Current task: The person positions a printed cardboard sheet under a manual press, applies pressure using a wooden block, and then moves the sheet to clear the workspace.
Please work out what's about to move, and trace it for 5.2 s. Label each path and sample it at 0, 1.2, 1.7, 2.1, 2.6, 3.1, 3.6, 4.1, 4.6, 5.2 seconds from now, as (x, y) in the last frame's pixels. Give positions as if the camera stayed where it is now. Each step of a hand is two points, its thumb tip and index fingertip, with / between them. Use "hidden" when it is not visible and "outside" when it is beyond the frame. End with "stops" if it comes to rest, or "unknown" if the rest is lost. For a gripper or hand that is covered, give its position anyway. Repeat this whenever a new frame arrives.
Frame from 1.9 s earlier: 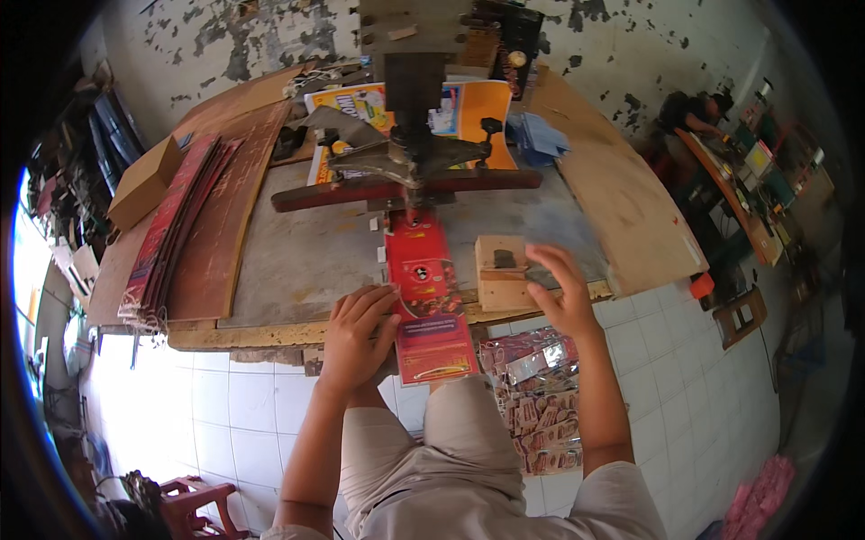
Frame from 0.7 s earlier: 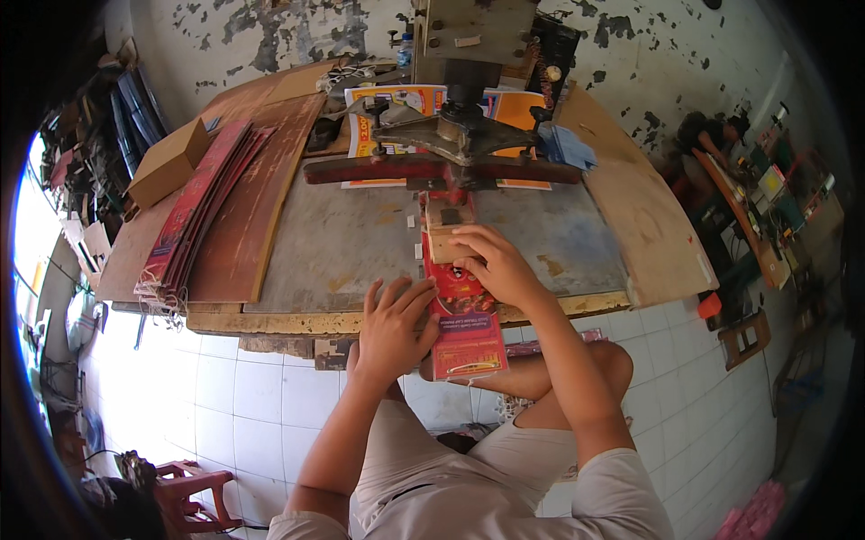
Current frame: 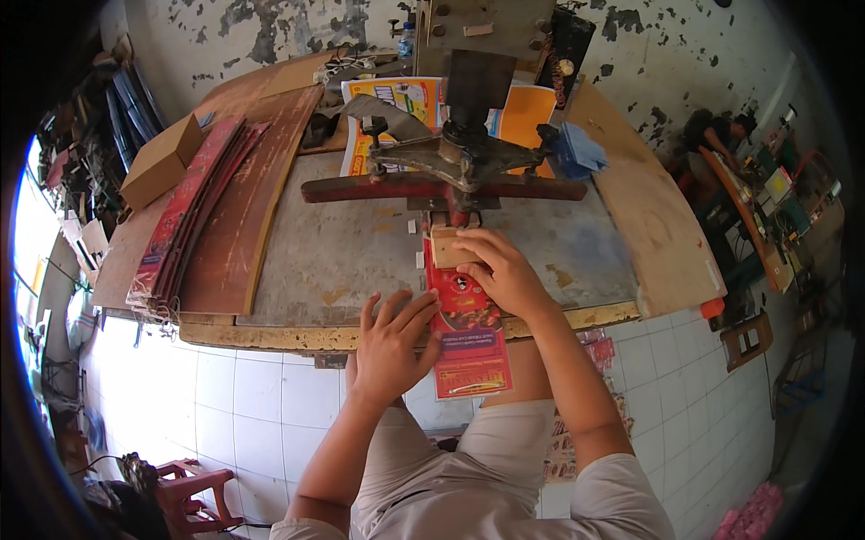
wooden block with dark patch: (453, 243) (449, 244) (452, 244) (456, 245) (483, 290) (604, 275) stops
left hand: (433, 335)/(436, 305) (428, 333)/(431, 306) (428, 333)/(432, 304) (435, 333)/(436, 304) (417, 336)/(414, 300) (424, 337)/(417, 296) (414, 334)/(403, 291) (382, 325)/(372, 286) (375, 333)/(363, 310) (374, 338)/(363, 317)
right hand: (463, 269)/(458, 243) (484, 257)/(484, 231) (480, 251)/(485, 228) (468, 270)/(473, 239) (504, 335)/(511, 304) (595, 309)/(613, 291) (394, 436)/(409, 423) (483, 411)/(487, 407) (609, 428)/(611, 426) (510, 386)/(528, 337)

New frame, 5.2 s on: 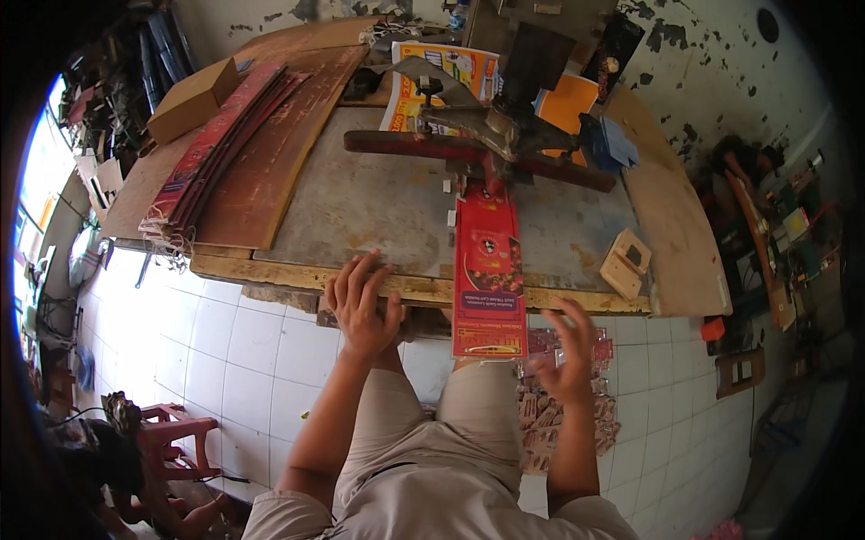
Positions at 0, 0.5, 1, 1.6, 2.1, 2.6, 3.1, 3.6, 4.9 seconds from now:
long red printed cardboard sheet with string loop: (489, 270) (489, 266) (495, 260) (496, 265) (496, 248) (490, 235) (483, 222) stops
left hand: (394, 291)/(386, 269) (390, 274)/(385, 254) (441, 151)/(443, 138) (456, 135)/(459, 123) (457, 133)/(459, 121) (459, 139)/(465, 126) (430, 167)/(433, 148) (462, 275)/(463, 235) (462, 276)/(466, 243)
right hand: (523, 357)/(547, 312) (484, 364)/(506, 304) (487, 363)/(510, 301) (488, 370)/(510, 308) (490, 333)/(512, 277) (493, 319)/(509, 262) (490, 302)/(504, 247) (491, 288)/(506, 236) (487, 292)/(510, 239)

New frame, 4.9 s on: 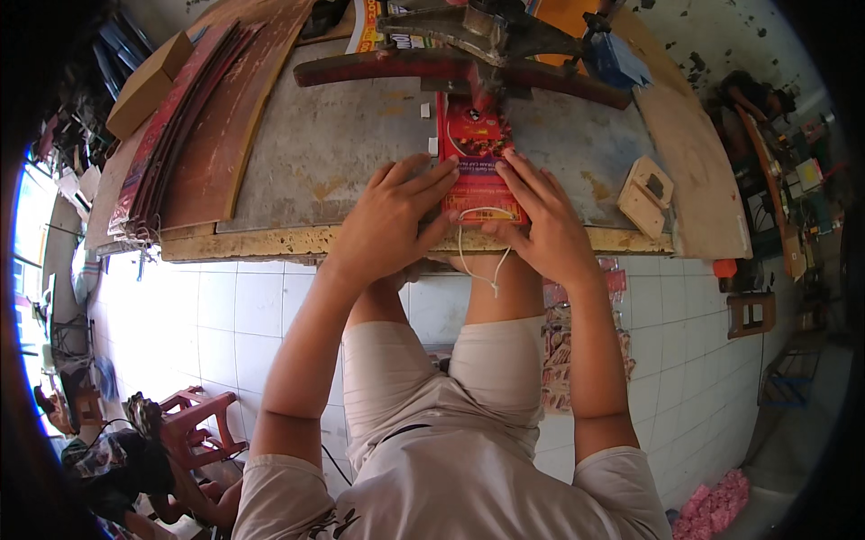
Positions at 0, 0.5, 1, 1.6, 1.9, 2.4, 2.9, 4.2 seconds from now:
wooden block with dark patch: (646, 197) (646, 197) (646, 197) (646, 197) (650, 194) (581, 190) (572, 192) (572, 192)
left hand: (451, 214)/(451, 174) (453, 214)/(452, 172) (454, 213)/(453, 174) (451, 212)/(452, 171) (451, 237)/(455, 191) (449, 244)/(447, 206) stops

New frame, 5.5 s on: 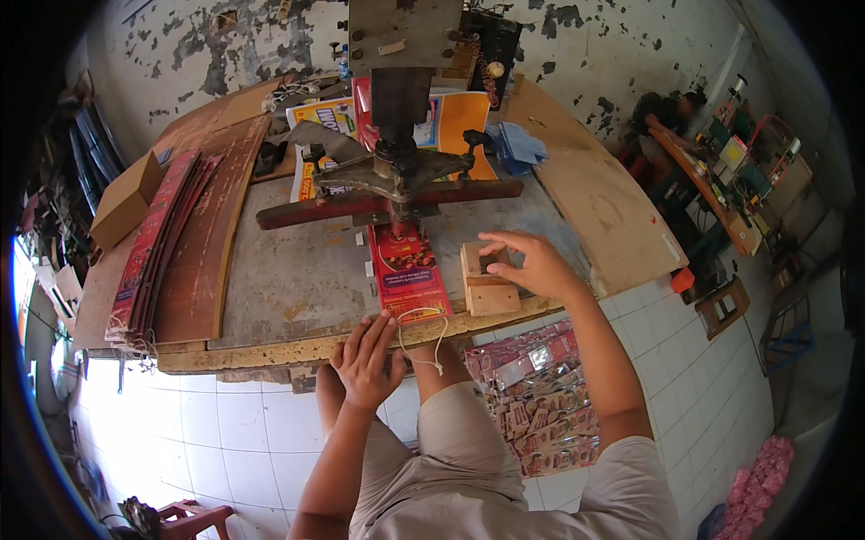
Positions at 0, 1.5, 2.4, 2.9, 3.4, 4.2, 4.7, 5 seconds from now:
wooden block with dark patch: (489, 278) (486, 277) (471, 282) (406, 257) (401, 249) stops
left hand: (393, 349)/(389, 319) (401, 352)/(391, 319) (458, 341)/(438, 299) (459, 342)/(438, 302) (460, 344)/(439, 299) (461, 346)/(440, 302) (462, 346)/(440, 300) (403, 323)/(399, 305)
right hand: (491, 272)/(479, 235) (493, 307)/(491, 278) (487, 329)/(479, 303) (419, 292)/(407, 272) (412, 277)/(399, 255) (410, 278)/(409, 251) (419, 277)/(422, 247) (420, 275)/(426, 238)

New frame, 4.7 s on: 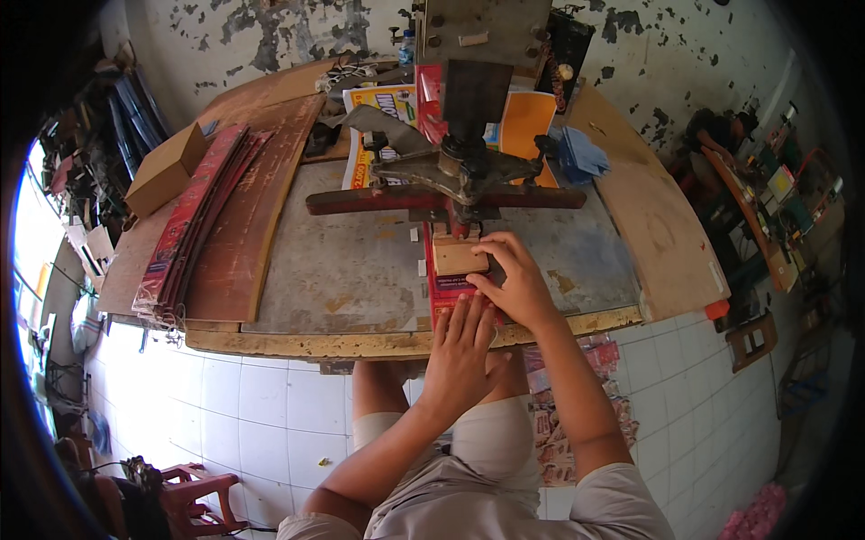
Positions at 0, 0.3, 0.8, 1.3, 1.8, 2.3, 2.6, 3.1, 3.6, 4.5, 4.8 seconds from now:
wooden block with dark patch: (458, 252) (458, 252) (458, 254) (457, 252) (454, 249) (457, 252) (465, 258) (467, 290) (523, 314) (662, 253) (659, 253)
left hand: (504, 355)/(490, 307) (450, 327)/(448, 308) (407, 270)/(423, 237) (402, 271)/(423, 241) (403, 269)/(419, 240) (405, 285)/(414, 250) (433, 308)/(430, 274) (426, 347)/(430, 322) (435, 381)/(445, 357) (401, 362)/(389, 340) (404, 363)/(396, 343)
right hand: (470, 280)/(478, 251) (471, 279)/(483, 242) (471, 279)/(483, 244) (467, 281)/(491, 248) (461, 282)/(481, 244) (465, 279)/(482, 244) (469, 287)/(482, 248) (496, 340)/(505, 296) (528, 355)/(547, 312) (659, 267)/(677, 254) (596, 286)/(610, 265)

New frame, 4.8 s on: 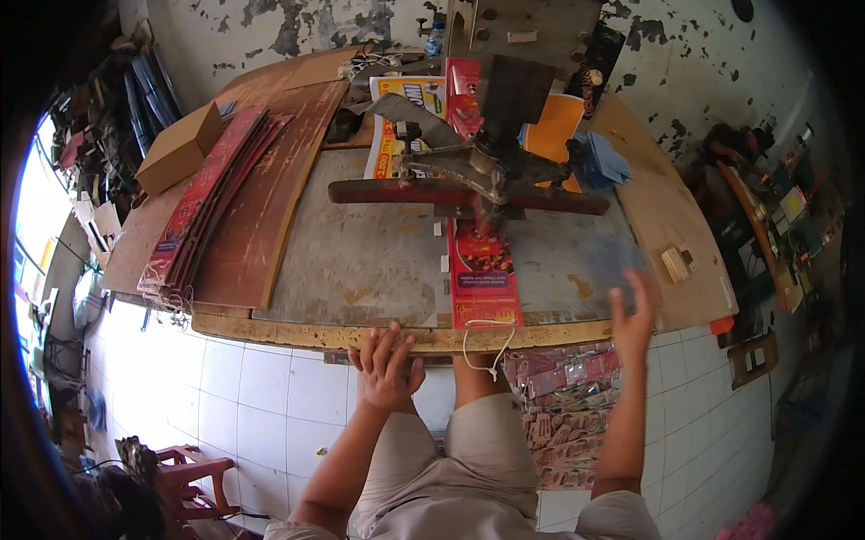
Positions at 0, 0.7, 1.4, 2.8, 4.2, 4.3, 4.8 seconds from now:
long red printed cardboard sheet with string loop: (484, 270) (462, 275) (459, 270) (716, 447) hidden hidden hidden
left hand: (416, 358)/(409, 338) (419, 353)/(413, 331) (425, 347)/(419, 322) (404, 349)/(392, 331) outside outside outside
right hand: (612, 292)/(627, 273) (472, 329)/(479, 286) (473, 341)/(482, 288) unknown

